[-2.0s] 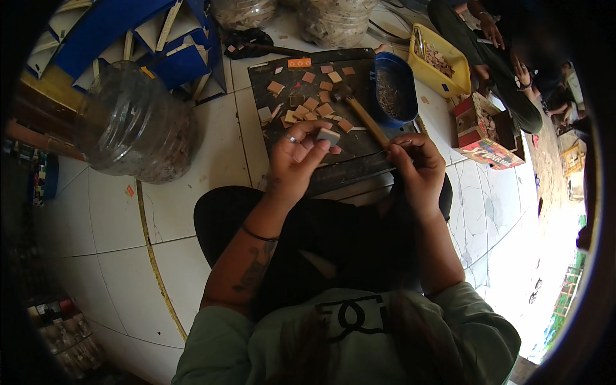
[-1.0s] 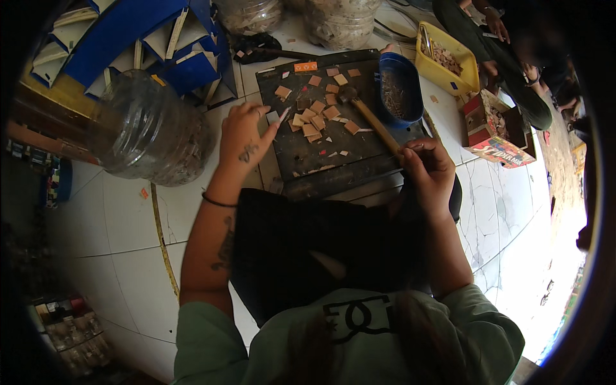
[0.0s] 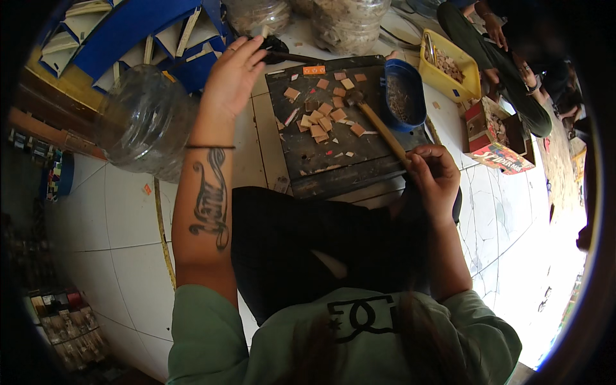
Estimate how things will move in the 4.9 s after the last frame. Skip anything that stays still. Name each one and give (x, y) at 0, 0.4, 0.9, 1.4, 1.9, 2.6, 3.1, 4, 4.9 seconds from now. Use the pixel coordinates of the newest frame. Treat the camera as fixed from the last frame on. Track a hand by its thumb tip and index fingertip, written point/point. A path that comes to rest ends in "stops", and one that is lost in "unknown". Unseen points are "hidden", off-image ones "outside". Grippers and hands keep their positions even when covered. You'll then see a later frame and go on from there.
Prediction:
wooden-handled hammer: (381, 128) (381, 128) (381, 128) (381, 128) (381, 128) (381, 128) (388, 134) (402, 161) (384, 144)
small square wooden piece: hidden (303, 128) (340, 134) (352, 155) (353, 155) (353, 153) (347, 151) hidden hidden
left hand: (252, 39)/(254, 37) (307, 138)/(302, 122) (339, 139)/(337, 131) (350, 159)/(348, 155) (351, 157)/(348, 151) (352, 157)/(349, 151) (354, 149)/(351, 150) (353, 148)/(350, 150) (351, 146)/(349, 143)
right hand: (412, 158)/(414, 151) (412, 161)/(415, 155) (399, 153)/(399, 147) (368, 147)/(370, 139) (364, 150)/(366, 141) (363, 150)/(362, 138) (414, 170)/(416, 141) (438, 217)/(434, 182) (406, 181)/(406, 157)

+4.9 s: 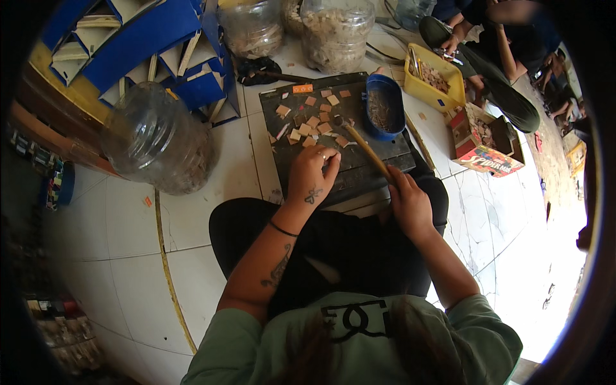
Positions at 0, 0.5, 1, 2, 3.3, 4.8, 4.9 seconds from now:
wooden-handled hammer: (369, 153) (388, 160) (377, 164) (378, 165) (372, 162) stops
left hand: (337, 156)/(336, 154) (334, 155)/(328, 156) (334, 153)/(329, 157) (334, 155)/(328, 158) (319, 217)/(313, 184) (301, 201)/(300, 186) (302, 202)/(302, 187)
right hand: (391, 187)/(390, 164) (415, 199)/(408, 172) (413, 211)/(405, 175) (412, 211)/(405, 176) (428, 113)/(432, 101) (383, 114)/(383, 113) (383, 109)/(380, 102)

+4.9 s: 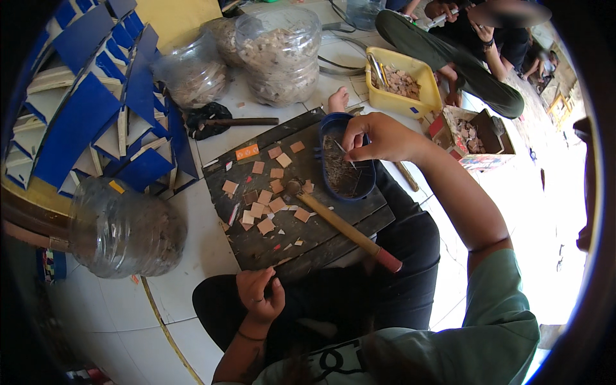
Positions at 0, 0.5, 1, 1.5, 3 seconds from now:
low black work table: (295, 198) (295, 198) (295, 198) (292, 195) (238, 129)
left hand: (275, 279)/(270, 269) (298, 298)/(290, 287) (317, 294)/(315, 280) (251, 288)/(283, 269) (220, 252)/(215, 258)
right hand: (346, 159)/(342, 147) (407, 243)/(406, 225) (395, 231)/(366, 232) (411, 198)/(372, 215) (370, 191)/(392, 170)

